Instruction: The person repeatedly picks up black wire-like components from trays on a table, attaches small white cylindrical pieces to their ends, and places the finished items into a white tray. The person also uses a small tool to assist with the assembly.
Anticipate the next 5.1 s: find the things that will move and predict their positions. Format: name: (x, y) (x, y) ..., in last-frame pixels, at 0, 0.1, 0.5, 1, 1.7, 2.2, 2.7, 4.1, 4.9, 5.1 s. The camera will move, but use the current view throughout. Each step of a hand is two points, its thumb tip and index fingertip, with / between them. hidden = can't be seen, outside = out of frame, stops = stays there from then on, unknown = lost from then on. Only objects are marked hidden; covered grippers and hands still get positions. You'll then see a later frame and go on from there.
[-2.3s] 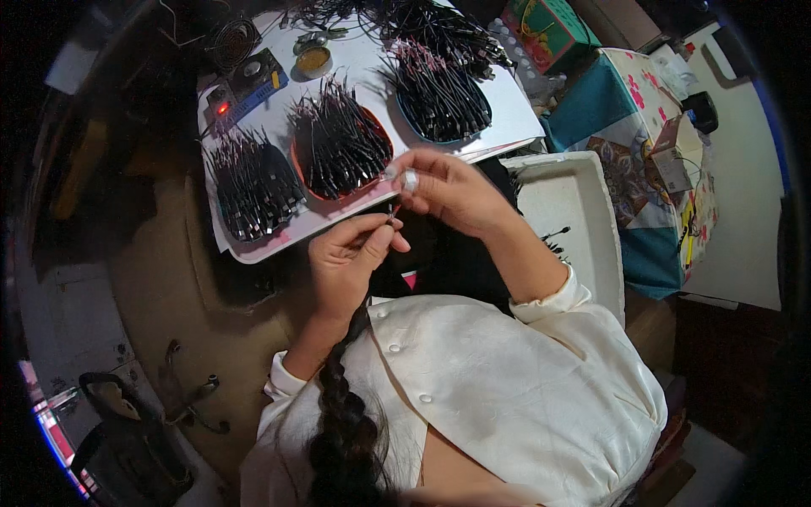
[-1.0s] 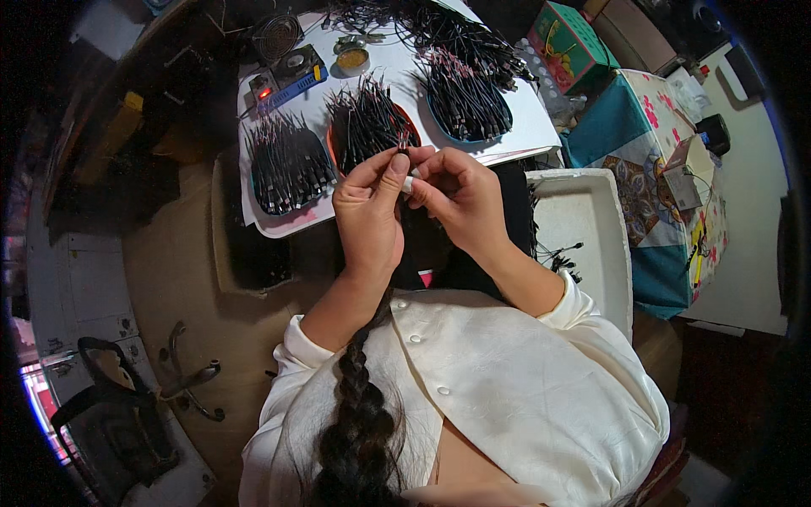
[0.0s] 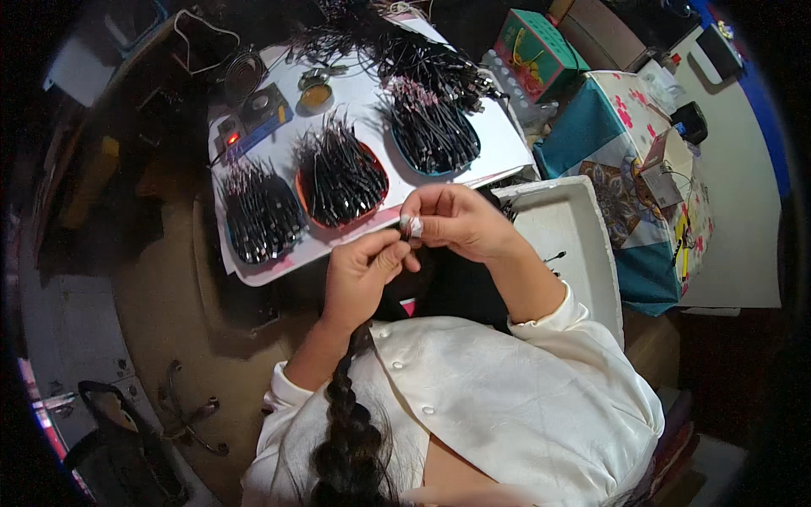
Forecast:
bundle of short black cables: (404, 241) (403, 237) (385, 223) (363, 233) (367, 177) (352, 169) (350, 190) (369, 225) (422, 269) (421, 268)
long black USB cable: hidden hidden (420, 57) (436, 33) (446, 210) (440, 215) (531, 115) (456, 179) (419, 221) (420, 228)
left hand: (403, 244)/(411, 240) (401, 243)/(408, 243) (386, 223)/(396, 226) (349, 201)/(364, 203) (324, 123)/(352, 117) (314, 122)/(338, 115) (323, 143)/(346, 142) (349, 195)/(364, 193) (420, 267)/(428, 280) (417, 268)/(426, 277)
right hand: (412, 224)/(405, 226) (411, 218)/(401, 222) (418, 62)/(430, 57) (439, 18)/(437, 28) (470, 243)/(453, 246) (464, 235)/(445, 245) (548, 159)/(535, 160) (463, 192)/(463, 175) (448, 221)/(432, 213) (434, 223)/(424, 217)

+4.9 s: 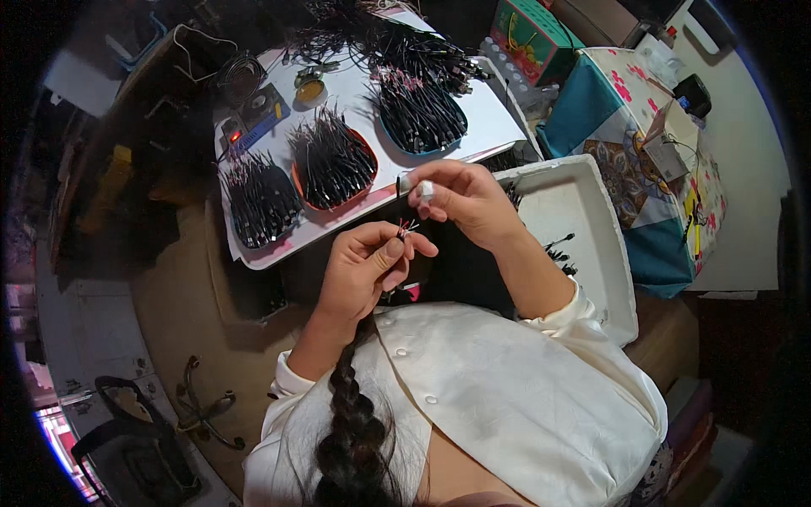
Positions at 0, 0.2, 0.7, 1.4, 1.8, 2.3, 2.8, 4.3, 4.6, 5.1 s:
bundle of short black cables: (400, 238) (399, 238) (400, 206) (409, 214) (405, 212) (415, 214) (424, 228) (313, 160) stops
long black USB cable: (399, 194) (397, 200) (412, 204) (417, 215) (415, 221) hidden hidden hidden hidden hidden
left hand: (398, 236)/(407, 249) (395, 237)/(406, 247) (399, 211)/(407, 208) (404, 217)/(415, 224) (399, 213)/(412, 220) (411, 222)/(421, 217) (421, 234)/(431, 226) (302, 153)/(318, 154) stops
right hand: (427, 192)/(412, 187) (410, 193)/(402, 189) (429, 206)/(436, 199) (428, 212)/(425, 207) (429, 227)/(432, 220) (432, 219)/(430, 209) (435, 218)/(432, 205) (425, 36)/(437, 42) (415, 50)/(434, 53) (408, 43)/(422, 51)

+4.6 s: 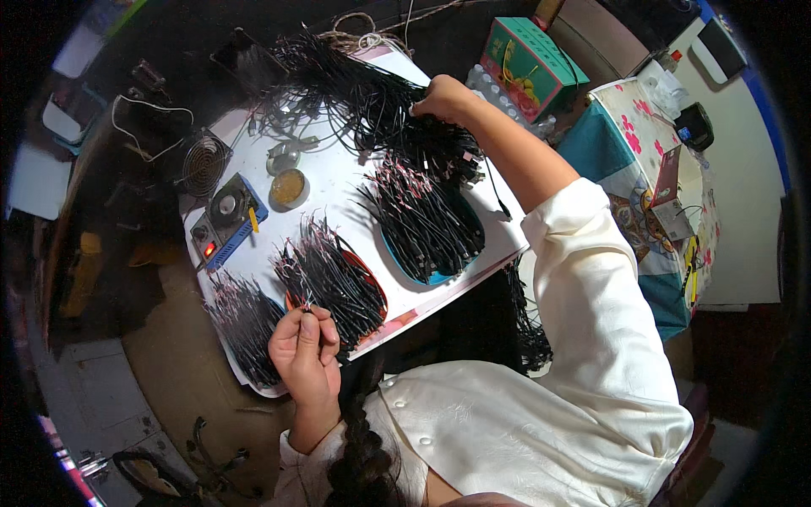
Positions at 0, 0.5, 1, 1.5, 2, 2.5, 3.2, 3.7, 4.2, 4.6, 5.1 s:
bundle of short black cables: (317, 322) (319, 322) (321, 334) (337, 353) (389, 372) (346, 362) (372, 369) (399, 360) (420, 351) (435, 347) (406, 362)
black multi-plug cable bunch: hidden (408, 110) (409, 94) (520, 30) (713, 112) (399, 119) (654, 74) (767, 164) (685, 177) (686, 173) (689, 183)
left hand: (304, 315)/(320, 311) (306, 314)/(323, 311) (311, 326)/(327, 323) (324, 346)/(340, 343) (378, 359)/(395, 356) (337, 353)/(353, 351) (358, 358)/(373, 355) (395, 339)/(405, 341) (417, 332)/(425, 333) (431, 336)/(434, 319) (399, 347)/(411, 346)
right hand: (409, 112)/(432, 113) (400, 103)/(418, 112) (400, 80)/(411, 89) outside (678, 7)/(675, 17) (401, 125)/(413, 111) outside/(590, 2) unknown

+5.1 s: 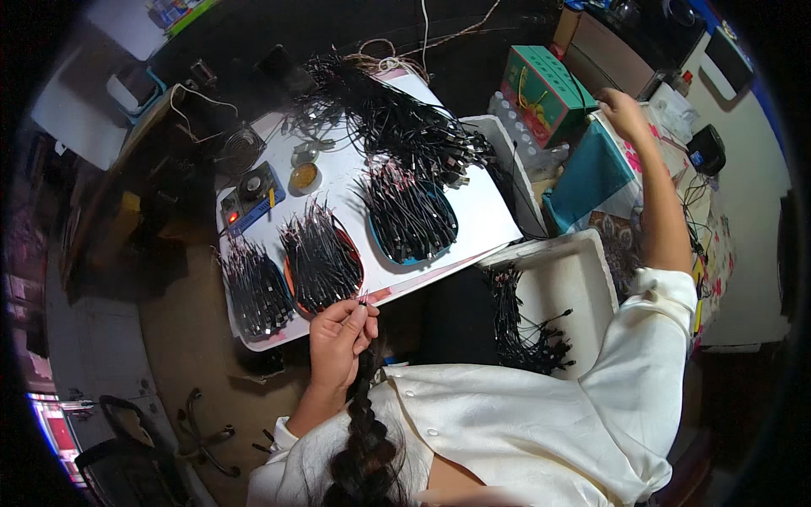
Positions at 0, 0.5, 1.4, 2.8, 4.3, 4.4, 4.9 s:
bundle of short black cables: (366, 323) (328, 339) (292, 360) (356, 327) (372, 356) (373, 360) (383, 366)
long black USB cable: hidden hidden (446, 389) (366, 333) hidden hidden hidden
left hand: (362, 308)/(374, 311) (327, 328)/(342, 327) (263, 329)/(278, 325) (356, 334)/(361, 322) (362, 356)/(379, 360) (364, 358)/(382, 363) (380, 371)/(392, 364)
right hand: (605, 107)/(606, 106) (444, 90)/(452, 84) (409, 396)/(403, 396) (378, 338)/(373, 325) (385, 350)/(370, 337) (388, 354)/(372, 343) (394, 357)/(385, 351)

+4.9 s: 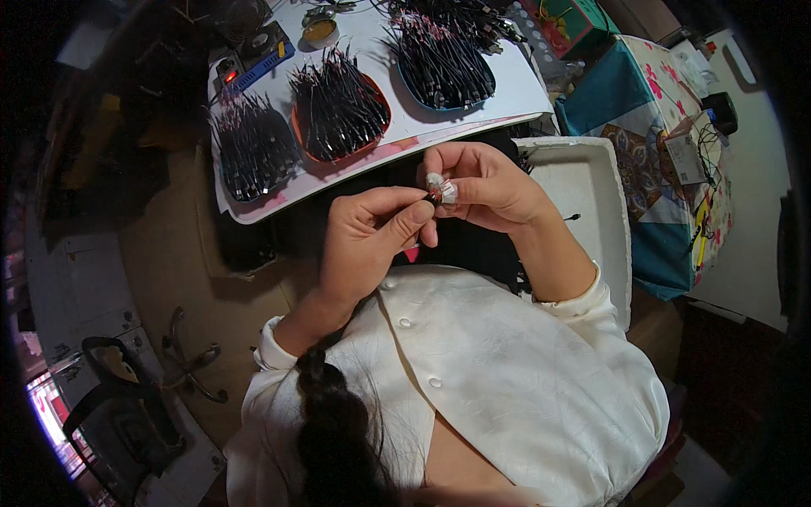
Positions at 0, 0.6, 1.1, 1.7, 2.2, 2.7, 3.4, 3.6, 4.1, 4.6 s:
bundle of short black cables: (430, 202) (426, 193) (417, 215) (428, 221) (439, 223) (426, 229) (424, 231) (413, 247) (402, 245) (416, 257)
left hand: (426, 208)/(438, 203) (423, 198)/(432, 197) (415, 217)/(422, 222) (424, 223)/(431, 232) (423, 234)/(428, 221) (427, 235)/(427, 225) (421, 237)/(424, 228) (410, 249)/(419, 247) (393, 243)/(407, 236) (402, 242)/(417, 238)
right hand: (448, 186)/(434, 181) (442, 168)/(427, 159) (475, 153)/(472, 156) (457, 221)/(452, 200) (455, 218)/(455, 220) (461, 226)/(461, 213) (443, 236)/(442, 222) (442, 247)/(438, 224) (456, 220)/(453, 207) (436, 242)/(437, 226)

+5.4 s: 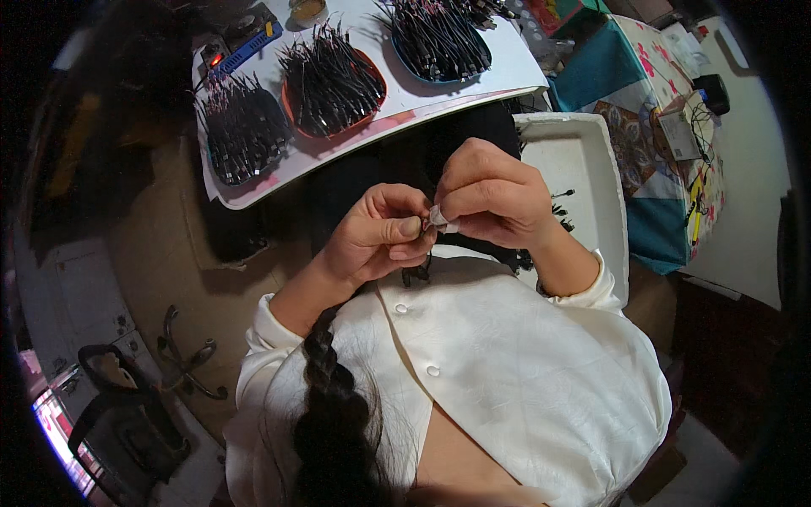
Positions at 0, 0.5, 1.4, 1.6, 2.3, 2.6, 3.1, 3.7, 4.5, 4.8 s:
bundle of short black cables: (423, 232) (415, 224) (294, 2) (295, 14) (293, 20) (243, 9) (229, 39) (261, 14) hidden (625, 96)
left hand: (408, 220)/(428, 220) (416, 229)/(425, 216) (304, 2)/(301, 1) (305, 12)/(303, 9) (300, 18)/(297, 15) (252, 5)/(247, 9) (232, 39)/(225, 42) (250, 34)/(250, 32) unknown
right hand: (444, 228)/(446, 209) (446, 239)/(444, 201) (385, 165)/(363, 150) (387, 173)/(364, 160) (391, 172)/(373, 166) (392, 172)/(378, 167) (387, 179)/(375, 174) (405, 167)/(394, 164) (458, 90)/(414, 53) (577, 143)/(549, 99)

